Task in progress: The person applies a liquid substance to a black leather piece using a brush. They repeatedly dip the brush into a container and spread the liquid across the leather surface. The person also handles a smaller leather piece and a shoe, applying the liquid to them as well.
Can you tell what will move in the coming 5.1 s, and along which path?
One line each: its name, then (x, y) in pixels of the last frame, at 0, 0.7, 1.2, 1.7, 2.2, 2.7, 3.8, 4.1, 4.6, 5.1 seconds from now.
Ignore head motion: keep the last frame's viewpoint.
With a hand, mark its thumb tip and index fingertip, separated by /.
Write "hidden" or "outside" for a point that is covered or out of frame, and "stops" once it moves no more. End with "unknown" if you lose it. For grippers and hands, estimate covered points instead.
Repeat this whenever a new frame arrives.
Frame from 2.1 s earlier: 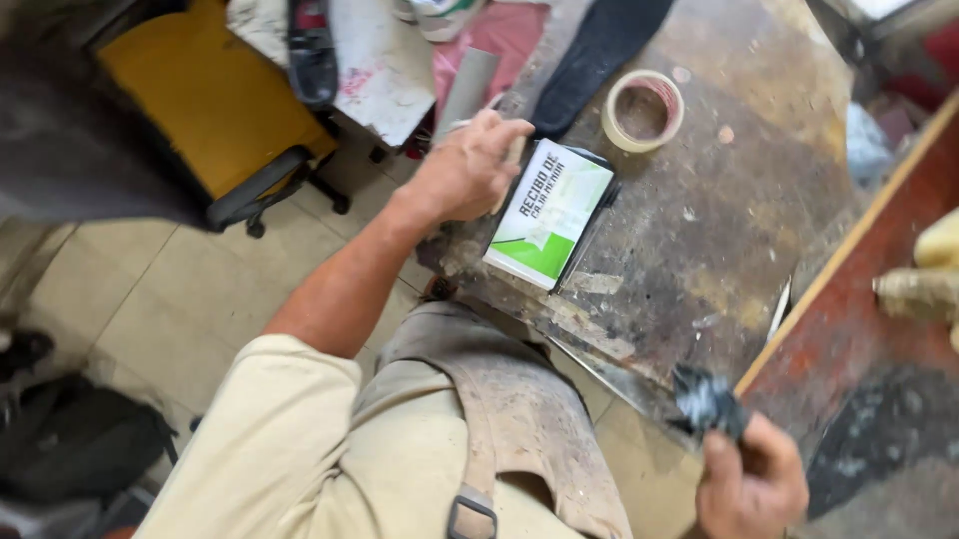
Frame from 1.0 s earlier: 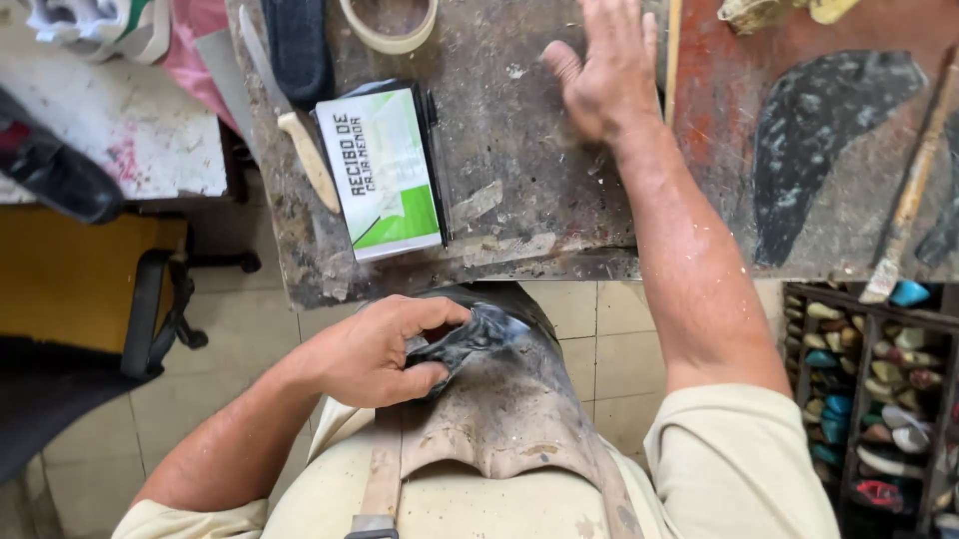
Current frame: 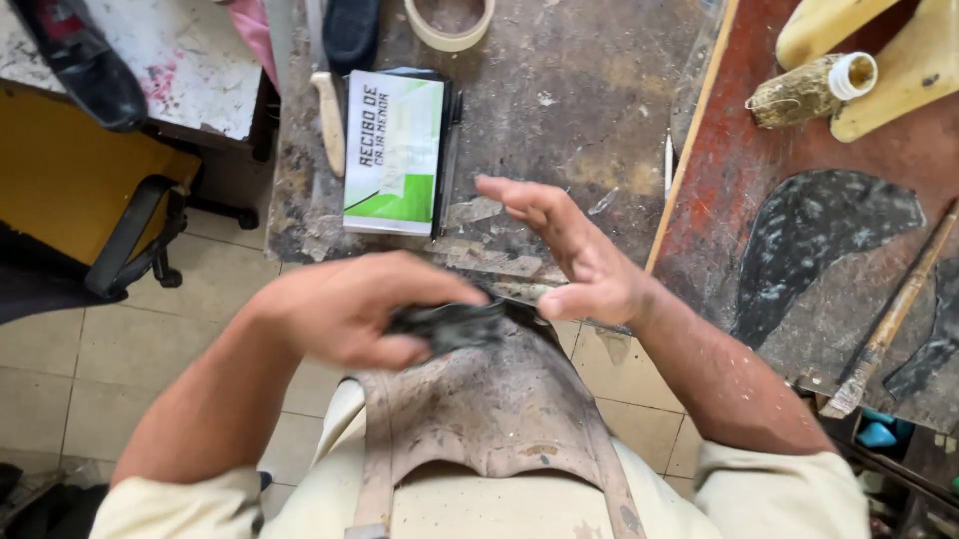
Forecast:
curved black leather strip: (450, 325) (555, 132) (559, 135) (561, 139) (557, 135) (555, 145) stops
long wooden-handled brush: (899, 302) (899, 302) (899, 302) (899, 302) (899, 302) outside (841, 373) (869, 261) (742, 184) (869, 205)
crusty glue bottle: (809, 91) (809, 91) (809, 91) (809, 91) (809, 91) (809, 91) (730, 182) (655, 170) (601, 80) outside
left hand: (431, 344)/(474, 340) (528, 254)/(550, 223) (513, 233)/(520, 222) (542, 245)/(537, 246) (533, 240)/(569, 153) (674, 216)/(681, 91) (707, 189)/(772, 162) (638, 172)/(690, 141) (573, 111)/(608, 27) (554, 10)/outside
right hand: (538, 306)/(496, 222) (614, 102)/(618, 59) (590, 155)/(607, 129) (627, 110)/(630, 89) (778, 280)/(798, 279) (900, 362)/(955, 354) (784, 234)/(794, 229) (706, 189)/(723, 185) (753, 168)/(740, 171) (794, 187)/(809, 154)

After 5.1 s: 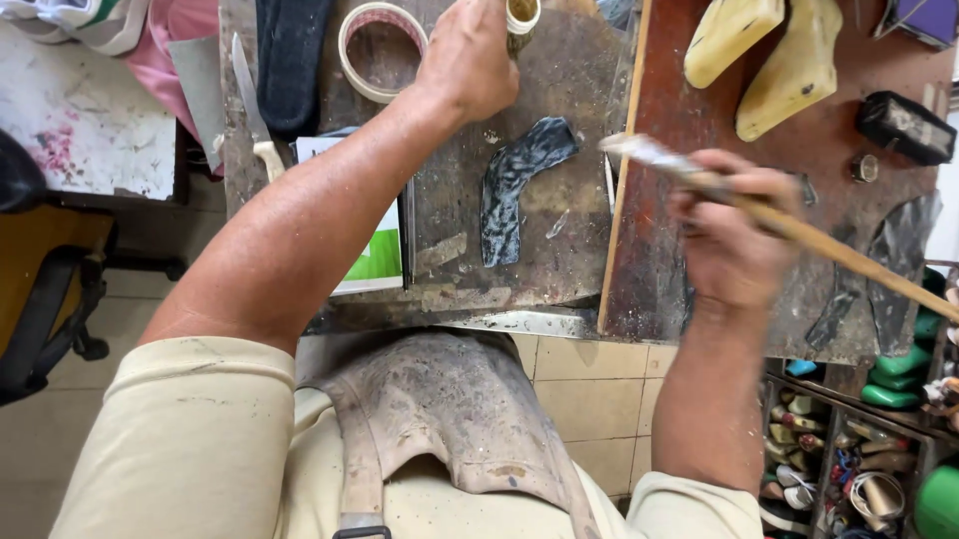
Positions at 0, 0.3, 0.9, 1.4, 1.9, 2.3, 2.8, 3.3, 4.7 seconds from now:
long wooden-handled brush: (787, 225) (717, 192) (733, 177) (718, 187) (739, 149) (714, 161) (741, 159) (740, 154) (702, 155)
crusty glue bottle: (517, 22) (513, 29) (511, 28) (494, 44) stops
left hand: (491, 58)/(504, 2) (488, 68)/(497, 36) (486, 71)/(494, 38) (466, 118)/(512, 54) (505, 254)/(519, 236) (498, 267)/(511, 248) (494, 271)/(506, 251) (494, 271)/(505, 252) (492, 297)/(499, 272)
right hand: (728, 215)/(736, 188) (577, 174)/(593, 162) (589, 153)/(602, 149) (590, 145)/(599, 143) (593, 134)/(609, 135) (554, 147)/(571, 145) (593, 136)/(605, 132) (591, 132)/(598, 132) (557, 157)/(568, 157)

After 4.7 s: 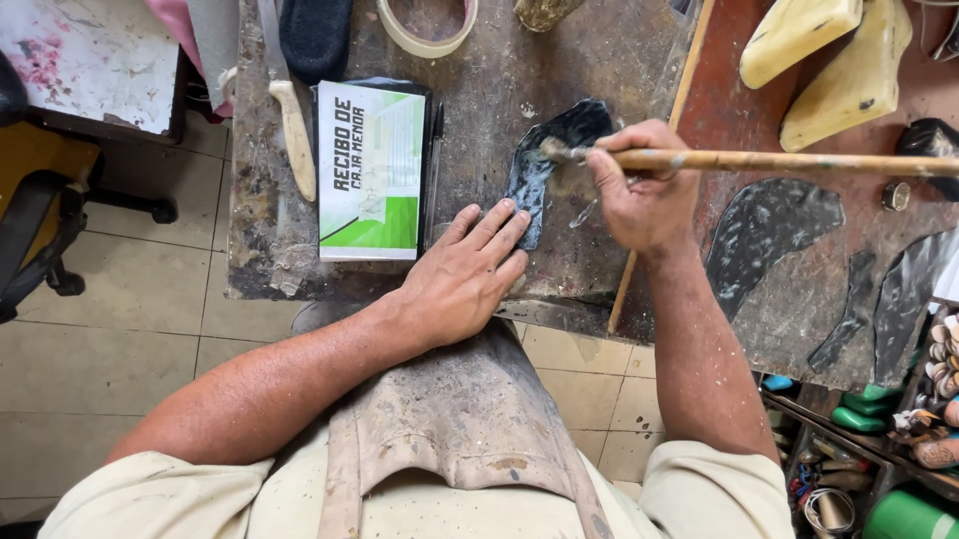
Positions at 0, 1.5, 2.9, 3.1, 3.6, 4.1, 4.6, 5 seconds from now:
long wooden-handled brush: (757, 160) (792, 182) (744, 172) (758, 152) (736, 144) (727, 176) (737, 190) (715, 236)
left hand: (507, 282)/(517, 257) (500, 293)/(516, 258) (504, 298)/(521, 267) (503, 298)/(520, 266) (502, 303)/(519, 270) (498, 305)/(517, 270) stops
right hand: (599, 142)/(612, 144) (635, 142)/(648, 145) (557, 154)/(576, 155) (580, 149)/(591, 151) (550, 174)/(567, 172) (553, 199)/(570, 199) (562, 202)/(574, 204) (547, 212)/(562, 215)

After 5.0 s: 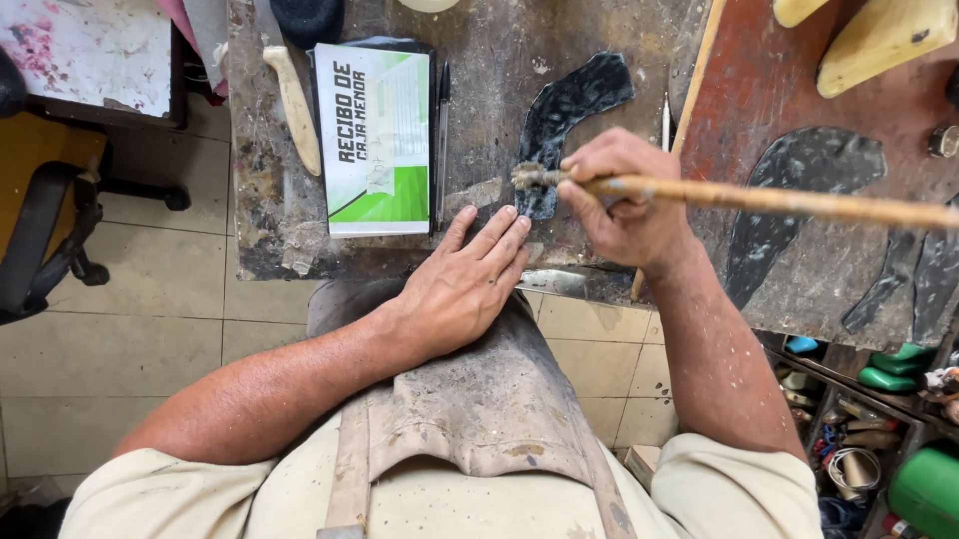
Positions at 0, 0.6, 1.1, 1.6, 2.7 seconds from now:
long wooden-handled brush: (742, 196) (761, 202) (761, 229) (733, 292) (749, 187)
left hand: (506, 283)/(525, 249) (516, 237)/(519, 225) (506, 232)/(524, 210) (490, 228)/(525, 177) (506, 251)/(522, 216)
right hand: (558, 179)/(574, 182) (592, 212)/(606, 211) (589, 231)/(601, 236) (563, 238)/(571, 248) (566, 163)/(588, 156)

